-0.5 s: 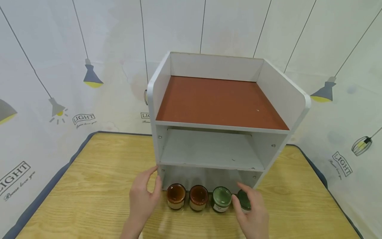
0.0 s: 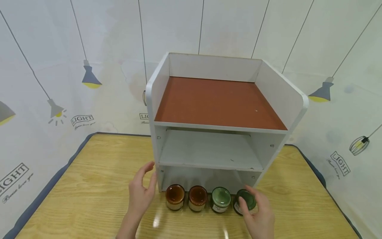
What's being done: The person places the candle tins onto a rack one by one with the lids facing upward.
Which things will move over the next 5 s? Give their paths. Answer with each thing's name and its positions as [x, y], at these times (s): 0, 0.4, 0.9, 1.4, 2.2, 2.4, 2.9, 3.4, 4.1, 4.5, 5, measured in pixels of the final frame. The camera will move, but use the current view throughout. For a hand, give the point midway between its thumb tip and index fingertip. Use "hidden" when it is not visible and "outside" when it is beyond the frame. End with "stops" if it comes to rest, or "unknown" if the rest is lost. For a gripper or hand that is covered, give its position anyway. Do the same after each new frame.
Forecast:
dark green candle jar: [244, 202] [244, 202] [244, 202] [244, 202] [244, 201] [244, 201] [244, 201] [245, 201] [245, 204] [249, 201] [255, 195]
right hand: [241, 188] [246, 189] [249, 192] [247, 194] [243, 196] [242, 196] [242, 197] [241, 198] [241, 200] [244, 196] [249, 191]

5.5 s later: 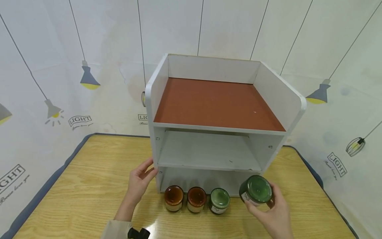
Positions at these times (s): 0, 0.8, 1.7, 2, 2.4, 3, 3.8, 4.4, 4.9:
dark green candle jar: [256, 191] [262, 181] [268, 162] [266, 159] [267, 152] [256, 138] [238, 124] [211, 111] [193, 105]
right hand: [250, 187] [256, 179] [263, 162] [264, 159] [265, 151] [254, 137] [235, 120] [209, 108] [193, 102]

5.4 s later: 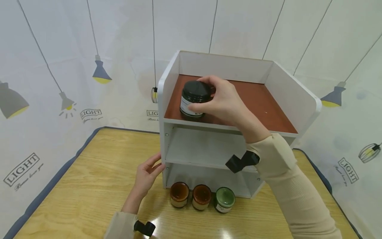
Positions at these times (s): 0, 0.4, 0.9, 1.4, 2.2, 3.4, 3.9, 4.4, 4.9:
right hand: [194, 98] [191, 97] [190, 96] [191, 94] [206, 94] [220, 119] [223, 136] [227, 150] [231, 166]

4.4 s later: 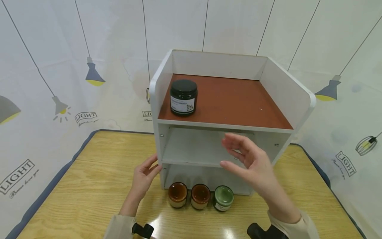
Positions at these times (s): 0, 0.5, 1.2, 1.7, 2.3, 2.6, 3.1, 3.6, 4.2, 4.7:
light green candle jar: [223, 199] [223, 199] [223, 199] [223, 199] [223, 199] [223, 198] [224, 198] [225, 199] [229, 198] [231, 197]
right hand: [222, 149] [227, 165] [233, 187] [230, 192] [226, 195] [224, 196] [222, 196] [222, 196] [226, 195] [229, 194]

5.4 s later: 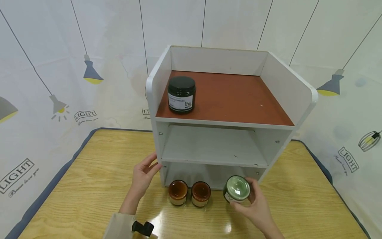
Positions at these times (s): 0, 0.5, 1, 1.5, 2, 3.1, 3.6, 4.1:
light green candle jar: [237, 190] [241, 186] [246, 178] [246, 173] [249, 165] [255, 144] [258, 139] [259, 122]
right hand: [234, 187] [238, 184] [242, 176] [242, 171] [244, 164] [252, 141] [254, 135] [256, 120]

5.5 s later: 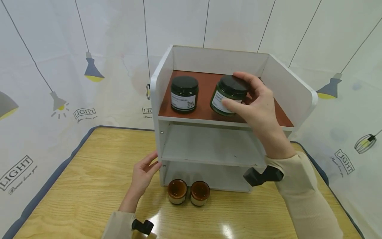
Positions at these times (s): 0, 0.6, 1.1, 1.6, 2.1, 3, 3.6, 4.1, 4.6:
light green candle jar: [229, 96] [221, 96] [218, 96] [216, 97] stops
right hand: [227, 90] [221, 89] [218, 91] [217, 91] [217, 89] [230, 119] [227, 141] [224, 155] [221, 169]

